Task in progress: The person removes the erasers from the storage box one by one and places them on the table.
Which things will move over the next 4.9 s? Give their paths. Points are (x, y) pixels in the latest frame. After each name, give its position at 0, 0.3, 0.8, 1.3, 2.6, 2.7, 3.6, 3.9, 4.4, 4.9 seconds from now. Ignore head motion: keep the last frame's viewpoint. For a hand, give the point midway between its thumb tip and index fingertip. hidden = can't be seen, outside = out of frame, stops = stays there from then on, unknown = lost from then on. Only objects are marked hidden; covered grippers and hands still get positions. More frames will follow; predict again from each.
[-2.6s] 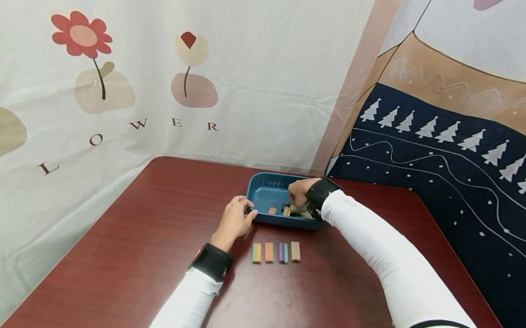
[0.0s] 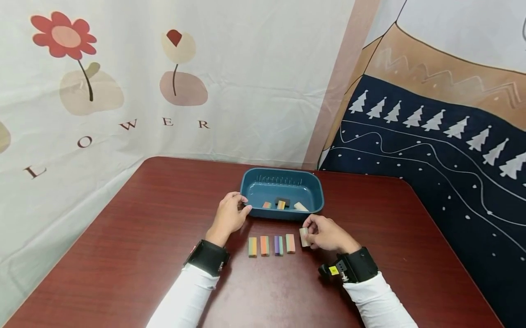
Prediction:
right hand: (307, 235) (305, 238) (306, 239) (308, 237) (300, 198) (301, 197) (299, 209) (299, 209) (299, 206) (294, 192)

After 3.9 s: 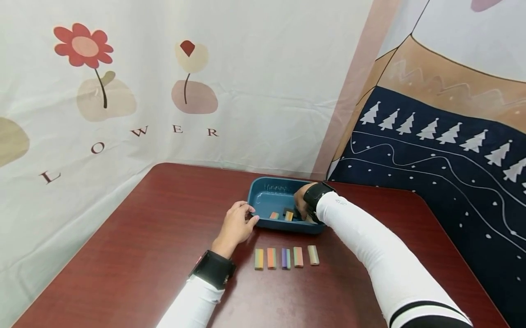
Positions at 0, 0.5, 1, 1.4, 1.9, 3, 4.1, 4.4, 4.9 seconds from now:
pale cream eraser: (309, 219) (308, 217) (305, 208) (305, 206) (310, 220) (326, 249) stops
right hand: (307, 220) (308, 217) (303, 202) (303, 200) (309, 214) (328, 242) stops

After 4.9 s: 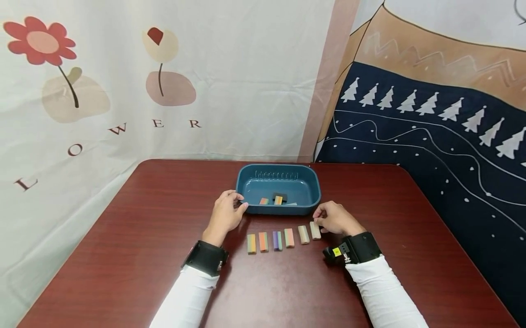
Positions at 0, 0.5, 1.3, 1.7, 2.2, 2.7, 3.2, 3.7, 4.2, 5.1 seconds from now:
yellow and gray striped eraser: (279, 200) (279, 200) (279, 200) (279, 200) (277, 203) (276, 203) (276, 204) (278, 202) (281, 198) (310, 208)
right hand: (316, 222) (310, 205) (282, 190) (280, 197) (277, 204) (277, 205) (277, 205) (279, 201) (279, 192) (311, 202)

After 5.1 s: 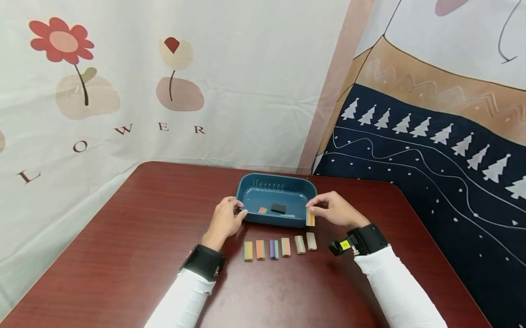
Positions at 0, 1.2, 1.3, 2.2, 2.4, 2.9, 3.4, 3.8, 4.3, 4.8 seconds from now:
yellow and gray striped eraser: (310, 216) (324, 239) stops
right hand: (310, 210) (324, 236) (324, 235) (322, 236) (322, 234) (320, 221) (305, 192) (280, 192) (277, 205) (278, 210)

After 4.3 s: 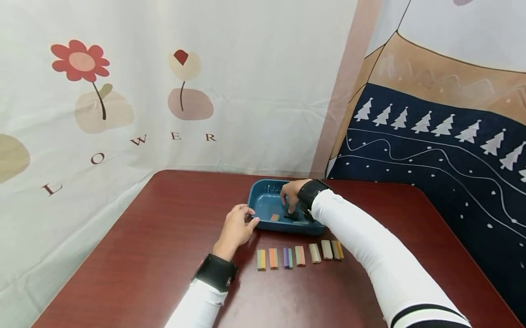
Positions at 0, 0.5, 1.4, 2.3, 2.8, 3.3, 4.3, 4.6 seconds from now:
black eraser: (291, 215) (289, 215) (285, 204) (307, 204) (337, 218) (345, 233) (349, 244) (348, 244)
right hand: (289, 211) (289, 216) (282, 205) (307, 203) (339, 216) (348, 228) (352, 242) (353, 243)

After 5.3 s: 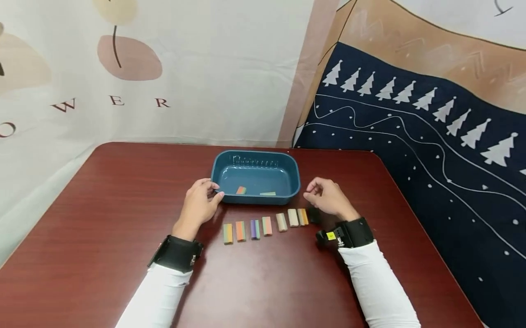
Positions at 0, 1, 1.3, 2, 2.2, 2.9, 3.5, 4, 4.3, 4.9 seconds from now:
orange and green striped eraser: (242, 190) (242, 190) (242, 190) (239, 191) (239, 190) (244, 183) (257, 184) (262, 214) (262, 232) (260, 255)
right hand: (310, 196) (247, 183) (241, 191) (241, 196) (241, 195) (242, 189) (256, 186) (262, 216) (262, 234) (259, 259)

